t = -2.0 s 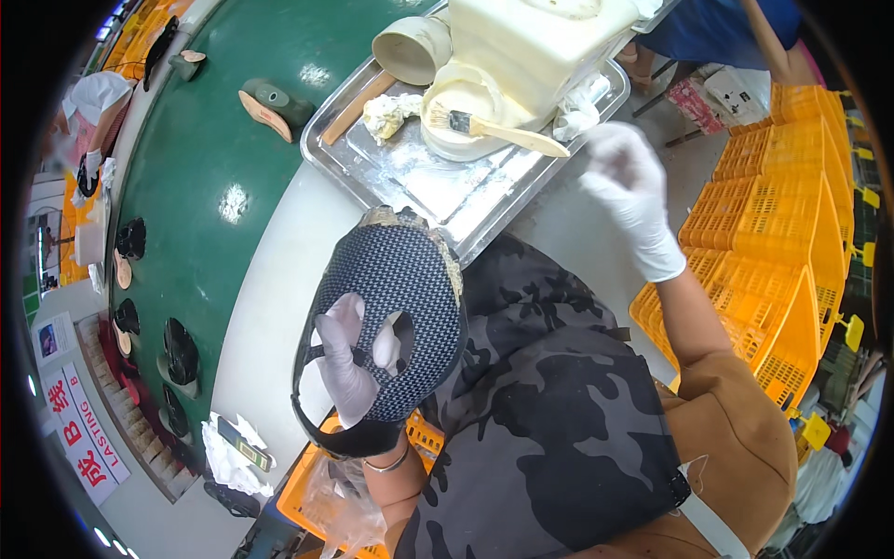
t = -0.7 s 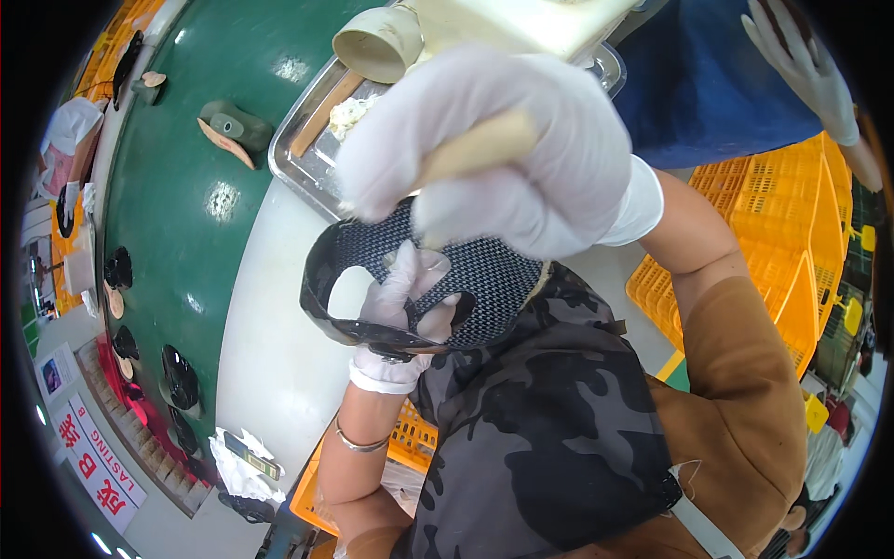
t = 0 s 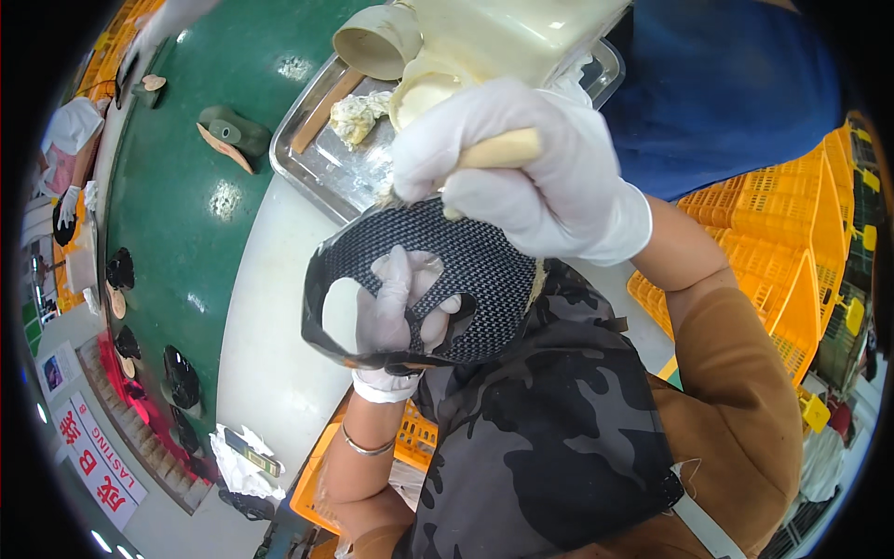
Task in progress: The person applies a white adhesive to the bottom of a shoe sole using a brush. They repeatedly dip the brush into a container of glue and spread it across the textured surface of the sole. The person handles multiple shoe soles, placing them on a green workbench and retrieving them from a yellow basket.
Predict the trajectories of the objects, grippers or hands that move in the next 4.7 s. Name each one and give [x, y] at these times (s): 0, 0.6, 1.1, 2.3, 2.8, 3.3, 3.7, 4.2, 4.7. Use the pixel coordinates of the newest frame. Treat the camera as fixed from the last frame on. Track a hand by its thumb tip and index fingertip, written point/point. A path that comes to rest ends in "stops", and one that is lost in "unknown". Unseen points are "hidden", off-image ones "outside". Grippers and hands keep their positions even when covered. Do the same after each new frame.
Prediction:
wooden glue brush: [468, 157] [493, 163] [493, 158] [494, 191] [513, 231] [555, 247] [552, 236] [491, 195] outside
black mesh-lined shoe upper: [423, 284] [411, 306] [419, 295] [388, 248] [365, 291] [397, 371] [401, 365] [344, 293] [266, 317]
left hand: [390, 248]/[425, 263] [356, 291]/[398, 288] [377, 305]/[371, 273] [331, 282]/[358, 228] [358, 309]/[341, 246] [347, 334]/[322, 278] [347, 340]/[323, 294] [333, 291]/[311, 264] [257, 325]/[260, 301]
right hand: [448, 170]/[451, 153] [478, 172]/[487, 170] [495, 154]/[476, 148] [475, 172]/[475, 168] [485, 244]/[496, 221] [553, 256]/[549, 230] [568, 197]/[554, 190] [535, 193]/[538, 162] outside

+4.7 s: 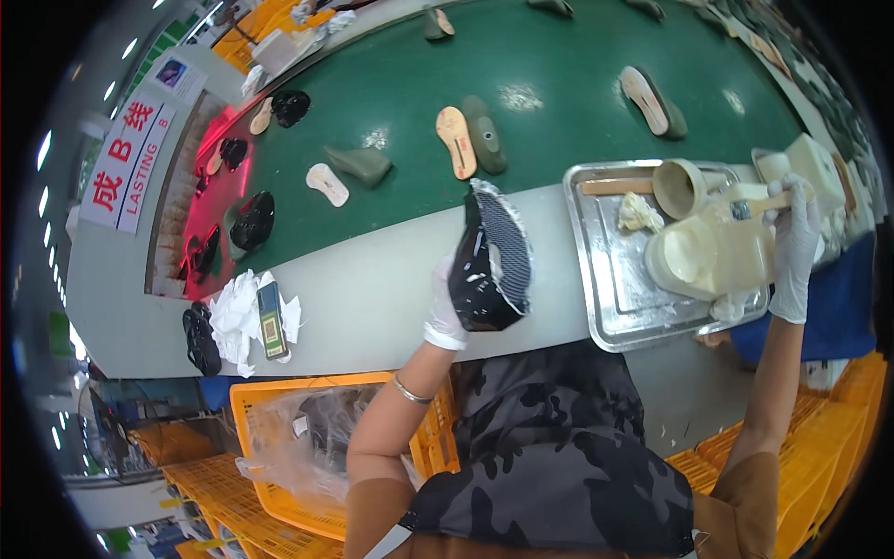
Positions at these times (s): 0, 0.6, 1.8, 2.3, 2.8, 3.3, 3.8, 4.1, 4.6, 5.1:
wooden glue brush: [765, 205] [778, 222] [783, 233] [782, 237] [788, 236] [787, 235] [778, 234] [769, 230] [756, 198] [748, 187]
black mesh-lined shoe upper: [492, 259] [314, 204] [282, 217] [286, 203] [281, 216] [248, 205] [345, 157] stops
green shoe last: [360, 165] [360, 165] [348, 171] [322, 188] stops
clear plastic bag: [310, 444] [310, 444] [310, 444] [310, 444] [310, 444] [310, 444] [310, 444] [310, 444] [310, 444] [352, 460]
left hand: [466, 255]/[490, 245] [301, 215]/[308, 201] [368, 189]/[358, 163] [294, 217]/[288, 190] [299, 225]/[264, 226] [271, 214]/[239, 216] [355, 172]/[320, 166] [326, 248]/[306, 232] [447, 392]/[437, 376] [380, 474]/[369, 469]
right hand: [796, 186]/[784, 179] [806, 204]/[796, 194] [812, 217]/[801, 206] [810, 218]/[801, 209] [816, 221]/[806, 211] [815, 222]/[806, 211] [808, 218]/[797, 210] [803, 216]/[793, 206] [786, 184]/[774, 171] [781, 170]/[770, 158]

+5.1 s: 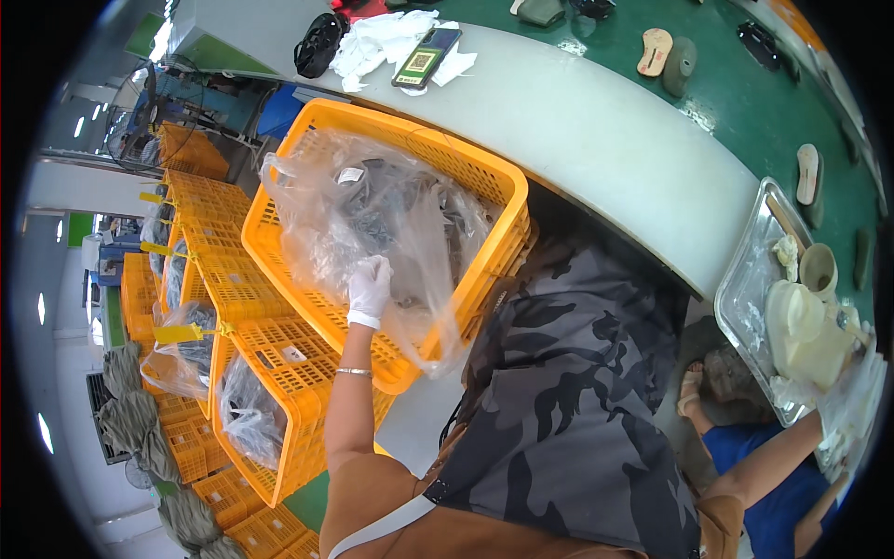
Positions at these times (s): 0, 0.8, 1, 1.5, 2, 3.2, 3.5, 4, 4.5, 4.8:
wooden glue brush: [848, 328] [854, 344] [852, 341] [853, 357] [859, 371] stops
clear plastic bag: [377, 235] [386, 230] [385, 234] [390, 233] [396, 237] [392, 246] stops
left hand: [392, 268]/[384, 256] [403, 256]/[403, 262] [374, 237]/[369, 228] [372, 259]/[367, 239] [389, 227]/[369, 197] [335, 197]/[329, 190] [333, 203]/[327, 196] [338, 204]/[332, 198] [334, 223]/[330, 218] [344, 231]/[340, 226]

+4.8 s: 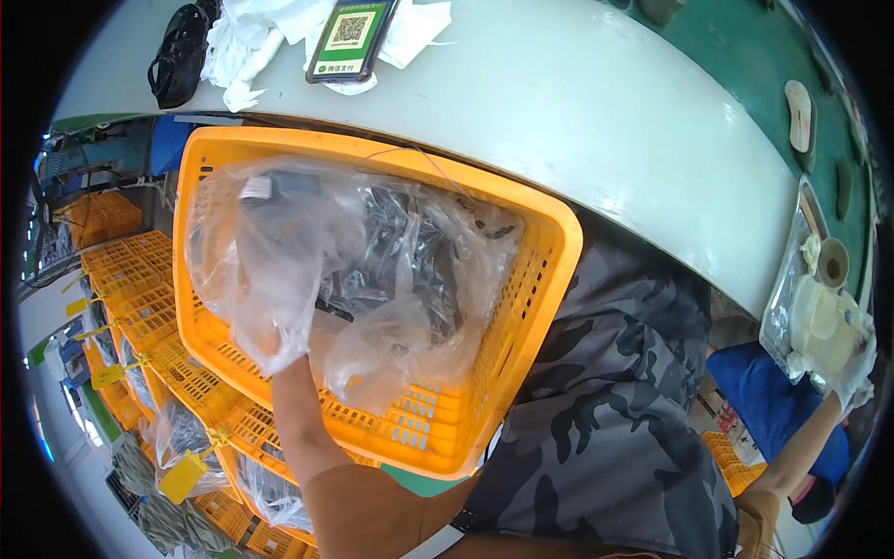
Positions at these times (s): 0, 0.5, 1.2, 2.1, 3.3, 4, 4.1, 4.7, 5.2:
wooden glue brush: [855, 326] [851, 329] [846, 315] [850, 314] [842, 315] [842, 320] [842, 320] [844, 327] [830, 338]
clear plastic bag: [349, 277] [329, 279] [313, 269] [388, 276] stops
stack of glossy black shoe uppers: [293, 231] [293, 251] [282, 251] [463, 388] [522, 81] [594, 75] [598, 77] [576, 84] [576, 84]
black mesh-lined shoe upper: hidden hidden hidden hidden hidden hidden hidden [793, 236] [813, 288]
black mesh-lined shoe upper: hidden hidden hidden hidden hidden hidden hidden [703, 91] [763, 146]
left hand: [291, 272]/[283, 267] [305, 280]/[294, 274] [295, 283]/[282, 279] [358, 399]/[374, 363] [456, 164]/[424, 141] [630, 136]/[649, 110] [632, 135]/[656, 116] [754, 259]/[791, 265] [822, 302]/[818, 261]
right hand: [872, 336]/[870, 324] [869, 339]/[866, 331] [867, 328]/[866, 319] [860, 322]/[862, 316] [863, 328]/[862, 314] [863, 335]/[862, 320] [864, 335]/[862, 320] [864, 347]/[864, 333] [824, 343]/[835, 339]

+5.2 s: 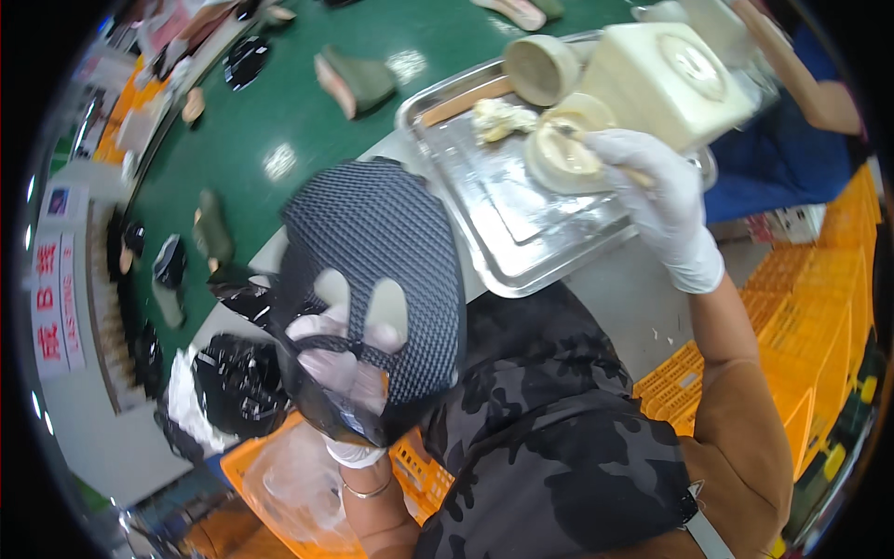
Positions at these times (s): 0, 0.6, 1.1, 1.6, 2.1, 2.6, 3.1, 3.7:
wooden glue brush: [601, 151] [612, 169] [651, 126] [619, 203] [668, 152] [669, 154] [674, 174] [656, 151]
black mesh-lined shoe upper: [370, 293] [414, 284] [495, 258] [544, 303] [559, 285] [537, 292] [526, 269] [519, 233]
left hand: [326, 347]/[319, 305] [368, 309]/[380, 301] [453, 303]/[470, 263] [505, 286]/[500, 308] [493, 323]/[527, 269] [478, 321]/[498, 270] [485, 299]/[470, 265] [484, 280]/[467, 254]
right hand: [610, 162]/[602, 143] [631, 178]/[617, 160] [683, 124]/[638, 99] [594, 178]/[589, 143] [655, 175]/[650, 152] [662, 146]/[647, 134] [693, 158]/[667, 144] [700, 129]/[684, 111]

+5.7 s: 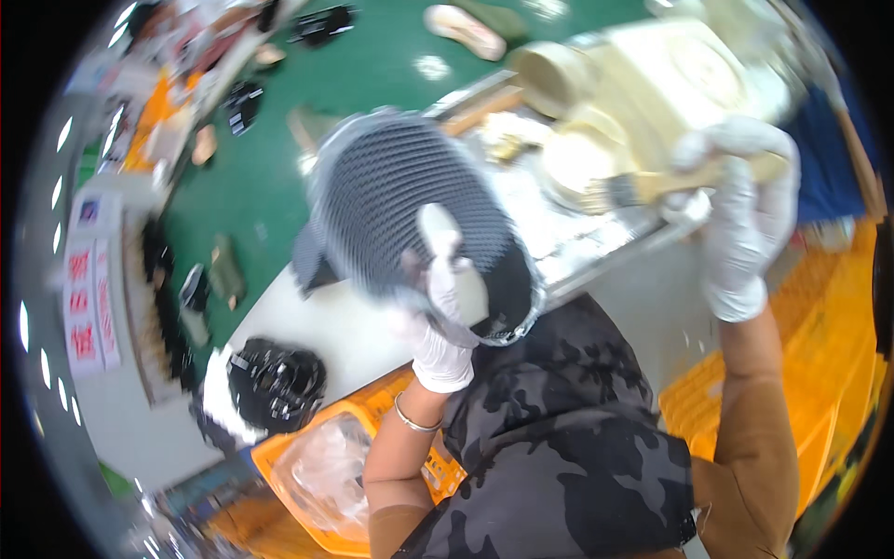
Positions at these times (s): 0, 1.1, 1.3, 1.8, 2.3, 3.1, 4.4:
wooden glue brush: [673, 180] [703, 110] [694, 105] [684, 78] [647, 66] [598, 194] [677, 250]
black mesh-lined shoe upper: [419, 224] [232, 231] [232, 237] stops
black mesh-lined shoe upper: [314, 259] [314, 259] [314, 259] [336, 235] [363, 268] [361, 257] [502, 355]
left hand: [436, 267]/[428, 231] [222, 245]/[215, 235] [222, 251]/[216, 240] [349, 248]/[330, 216] [352, 340]/[313, 294] [326, 280]/[348, 263] [489, 272]/[519, 312]
right hand: [733, 161]/[721, 132] [730, 41]/[719, 35] [727, 39]/[715, 32] [667, 16]/[657, 18] [652, 5]/[645, 17] [602, 202]/[594, 185] [576, 270]/[569, 212]

